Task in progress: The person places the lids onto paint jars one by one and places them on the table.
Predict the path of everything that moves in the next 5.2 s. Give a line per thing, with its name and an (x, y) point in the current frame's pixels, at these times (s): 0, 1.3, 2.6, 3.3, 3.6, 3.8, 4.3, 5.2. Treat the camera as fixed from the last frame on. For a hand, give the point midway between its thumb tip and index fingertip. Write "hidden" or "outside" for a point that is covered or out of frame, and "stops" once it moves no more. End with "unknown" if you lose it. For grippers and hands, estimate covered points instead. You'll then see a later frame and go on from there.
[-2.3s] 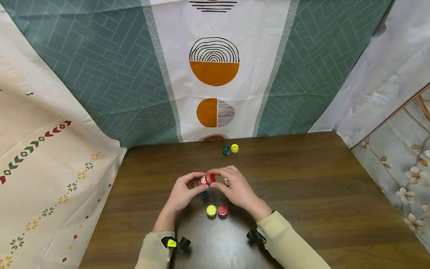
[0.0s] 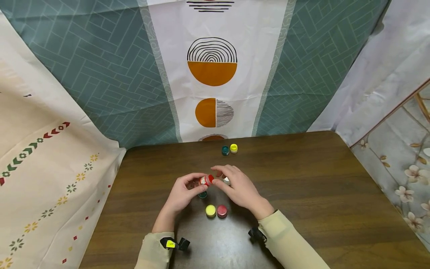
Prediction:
red paint jar with lid: (207, 180) (209, 189) (195, 208) (198, 210) stops
left hand: (205, 182) (207, 191) (197, 213) (199, 215) (199, 215) (199, 215) (197, 180) (225, 151)
right hand: (210, 176) (205, 189) (242, 183) (242, 187) (241, 187) (242, 187) (246, 185) (246, 182)

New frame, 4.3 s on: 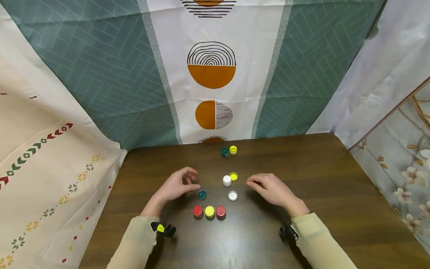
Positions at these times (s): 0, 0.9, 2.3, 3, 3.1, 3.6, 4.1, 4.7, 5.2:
teal paint jar: (225, 152) (224, 152) (191, 165) (187, 176) (186, 176) (186, 179) (185, 179) (186, 179) (191, 179)
teal jar lid: (202, 195) (202, 195) (202, 195) (202, 195) (202, 195) (202, 195) (203, 197) (208, 186) (219, 175)
left hand: (197, 181) (224, 153) (194, 164) (187, 176) (186, 177) (185, 181) (185, 181) (186, 181) (191, 181)
right hand: (245, 186) (244, 183) (236, 186) (211, 193) (210, 194) (200, 195) (199, 200) (201, 189) (215, 176)

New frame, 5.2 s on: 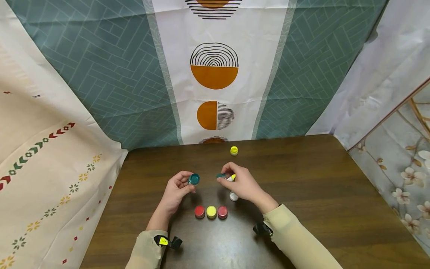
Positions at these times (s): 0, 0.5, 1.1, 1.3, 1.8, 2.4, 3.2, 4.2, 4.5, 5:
teal paint jar: (193, 179) (201, 181) (204, 184) (204, 184) (205, 186) (205, 187) (206, 188) (209, 191) (207, 187) (205, 188)
teal jar lid: (221, 176) (223, 172) (210, 180) (209, 182) (210, 183) (211, 185) (210, 187) (212, 188) (210, 185) (209, 184)
left hand: (193, 182) (199, 184) (203, 184) (203, 185) (204, 186) (206, 188) (206, 188) (211, 192) (206, 188) (205, 192)
right hand: (217, 176) (218, 173) (207, 179) (205, 182) (206, 184) (207, 188) (209, 189) (213, 186) (207, 185) (205, 186)

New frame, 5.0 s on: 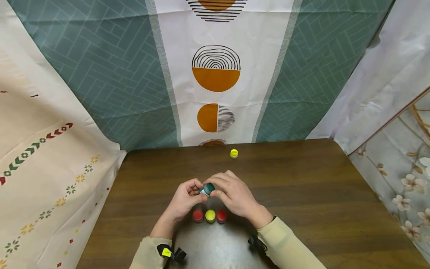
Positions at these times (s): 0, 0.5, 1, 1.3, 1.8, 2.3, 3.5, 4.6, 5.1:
teal paint jar: (205, 191) (204, 189) (186, 191) (181, 199) (185, 214) (187, 215) hidden hidden hidden
teal jar lid: (209, 188) (206, 187) (187, 188) (181, 196) (185, 211) (187, 213) hidden hidden hidden
white paint jar: hidden (228, 184) (228, 184) (228, 184) (228, 184) (228, 184) (228, 184) (228, 184) (224, 176)
left hand: (205, 196) (204, 191) (185, 192) (179, 197) (186, 215) (187, 216) (229, 185) (228, 185) (224, 179)
right hand: (205, 190) (214, 187) (249, 178) (253, 180) (250, 183) (250, 185) (247, 190) (243, 193) (242, 196)

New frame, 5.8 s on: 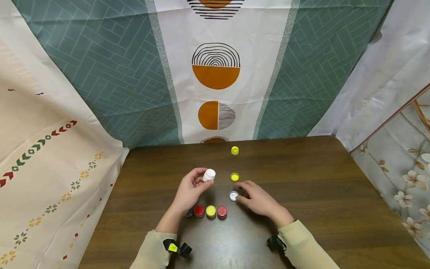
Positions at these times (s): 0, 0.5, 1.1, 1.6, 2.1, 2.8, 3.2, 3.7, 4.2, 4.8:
white paint jar: (209, 176) (209, 179) (209, 179) (208, 178) (208, 178) (213, 181) (213, 183) (213, 185) (214, 186) (217, 189)
white jar lid: (234, 196) (234, 195) (234, 193) (236, 188) (236, 181) (225, 177) (219, 180) (219, 183) (220, 184) (223, 187)
left hand: (209, 176) (208, 179) (208, 180) (207, 179) (208, 179) (211, 182) (211, 183) (213, 184) (214, 186) (217, 189)
right hand: (234, 192) (227, 195) (229, 193) (230, 190) (229, 182) (221, 178) (216, 182) (217, 185) (216, 187) (224, 187)

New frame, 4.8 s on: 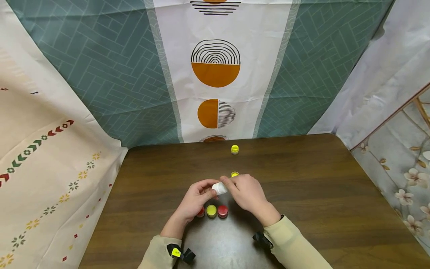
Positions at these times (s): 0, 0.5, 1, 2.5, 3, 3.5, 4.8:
white paint jar: (218, 189) (214, 186) (214, 187) (212, 186) (213, 187) (214, 186) (175, 195)
white jar lid: (223, 187) (219, 184) (220, 186) (216, 183) (219, 184) (219, 184) (173, 192)
left hand: (217, 188) (213, 185) (213, 185) (211, 184) (214, 188) (216, 188) (177, 195)
right hand: (224, 186) (220, 183) (218, 187) (213, 186) (216, 187) (216, 187) (240, 182)

